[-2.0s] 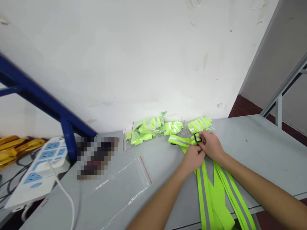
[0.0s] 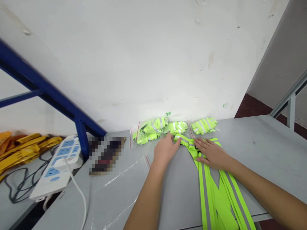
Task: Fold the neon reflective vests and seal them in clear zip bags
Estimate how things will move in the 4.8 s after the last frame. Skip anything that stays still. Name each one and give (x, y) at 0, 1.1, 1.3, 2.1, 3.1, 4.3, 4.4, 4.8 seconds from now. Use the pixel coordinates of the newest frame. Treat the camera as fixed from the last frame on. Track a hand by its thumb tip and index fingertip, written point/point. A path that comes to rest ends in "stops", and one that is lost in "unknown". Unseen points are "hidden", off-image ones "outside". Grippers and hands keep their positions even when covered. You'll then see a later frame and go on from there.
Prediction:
left hand: (180, 138)/(174, 140) (180, 139)/(178, 135) (180, 138)/(178, 135) (198, 144)/(199, 137) (209, 153)/(203, 151) (206, 145)/(200, 142) unknown
right hand: (197, 159)/(192, 141) (195, 147)/(193, 141) (197, 144)/(194, 139) (201, 137)/(200, 134) (212, 140)/(213, 137) (210, 144)/(212, 142) stops

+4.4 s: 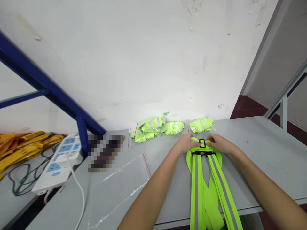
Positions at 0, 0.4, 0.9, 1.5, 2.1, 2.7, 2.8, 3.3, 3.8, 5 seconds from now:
neon reflective strap vest with black buckles: (205, 178) (207, 177) (204, 174) (196, 170) (194, 169) (199, 170) (200, 171) (201, 175) (204, 175) (205, 175)
right hand: (205, 144)/(208, 143) (207, 144)/(208, 141) (202, 141)/(200, 140) (204, 141)/(199, 146) (200, 138)/(201, 136) (200, 137)/(198, 131) (201, 137)/(199, 131) (199, 139)/(198, 135) (200, 136)/(200, 135) (198, 146)/(198, 136)

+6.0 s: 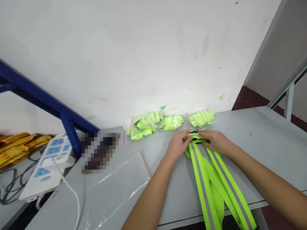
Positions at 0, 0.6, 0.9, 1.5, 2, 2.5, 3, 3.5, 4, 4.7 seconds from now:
neon reflective strap vest with black buckles: (207, 169) (211, 170) (214, 164) (210, 162) (210, 155) (209, 151) (210, 144) (203, 165) (204, 173) (194, 164)
left hand: (191, 137)/(191, 139) (195, 141)/(194, 132) (192, 141)/(196, 140) (193, 133)/(183, 124) (210, 152)/(192, 132) (195, 156)/(208, 140) (211, 158)/(203, 168) (187, 135)/(183, 145) (200, 146)/(197, 133) (201, 143)/(203, 145)
right hand: (205, 140)/(198, 138) (199, 138)/(198, 127) (206, 136)/(199, 134) (204, 135)/(200, 131) (210, 127)/(209, 125) (216, 126)/(215, 125) (220, 124)/(220, 124) (209, 138)/(202, 132) (205, 144)/(196, 136) (202, 135)/(201, 123)

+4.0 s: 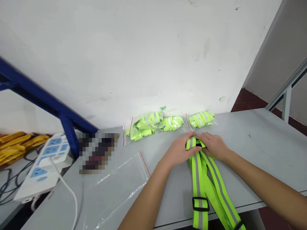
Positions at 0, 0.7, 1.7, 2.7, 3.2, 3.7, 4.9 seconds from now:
neon reflective strap vest with black buckles: (204, 174) (195, 165) (196, 170) (197, 169) (200, 165) (197, 158) (190, 144)
left hand: (200, 147)/(197, 134) (201, 144)/(204, 146) (183, 133)/(187, 127) (193, 132)/(194, 130) (204, 143)/(207, 144) (196, 140)/(210, 148) (185, 148)/(189, 133)
right hand: (205, 145)/(196, 137) (202, 136)/(201, 124) (202, 147)/(195, 141) (199, 141)/(197, 132) (202, 134)/(202, 126) unknown

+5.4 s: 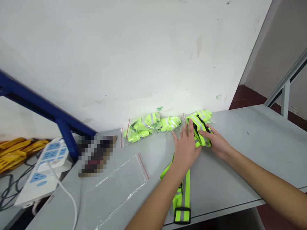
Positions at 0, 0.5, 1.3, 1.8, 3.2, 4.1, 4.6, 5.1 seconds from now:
neon reflective strap vest with black buckles: (191, 148) (191, 143) (192, 143) (192, 148) (195, 144) (196, 142) (200, 139) (204, 136)
left hand: (202, 144)/(192, 121) (187, 147)/(184, 123) (198, 147)/(187, 129) (188, 134)/(180, 124) (196, 145)/(199, 146) (189, 152)/(186, 147) (184, 158)/(180, 152) (181, 143)/(181, 137)
right hand: (199, 131)/(199, 124) (198, 134)/(196, 125) (204, 139)/(195, 134) (203, 133)/(203, 125) (203, 129)/(205, 122) (210, 123)/(212, 116) (217, 118)/(220, 113) (217, 118)/(220, 113)

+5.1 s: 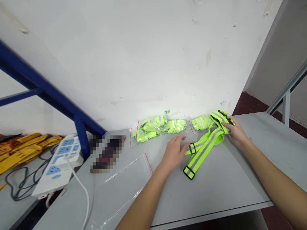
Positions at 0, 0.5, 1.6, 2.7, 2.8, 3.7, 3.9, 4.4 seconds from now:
neon reflective strap vest with black buckles: (209, 139) (198, 146) (197, 154) (197, 147) (196, 147) (194, 147) (196, 146) (193, 143)
left hand: (188, 144)/(188, 139) (181, 157)/(181, 155) (192, 135)/(194, 132) (202, 152)/(195, 141) (201, 152)/(194, 140) (199, 153)/(193, 134) (196, 150)/(194, 138) (188, 145)/(183, 132)
right hand: (222, 123)/(225, 117) (211, 131)/(212, 126) (208, 139)/(205, 131) (205, 139)/(201, 134) (206, 142)/(199, 137) (203, 146)/(198, 137) (205, 140)/(203, 133) (209, 135)/(207, 130)

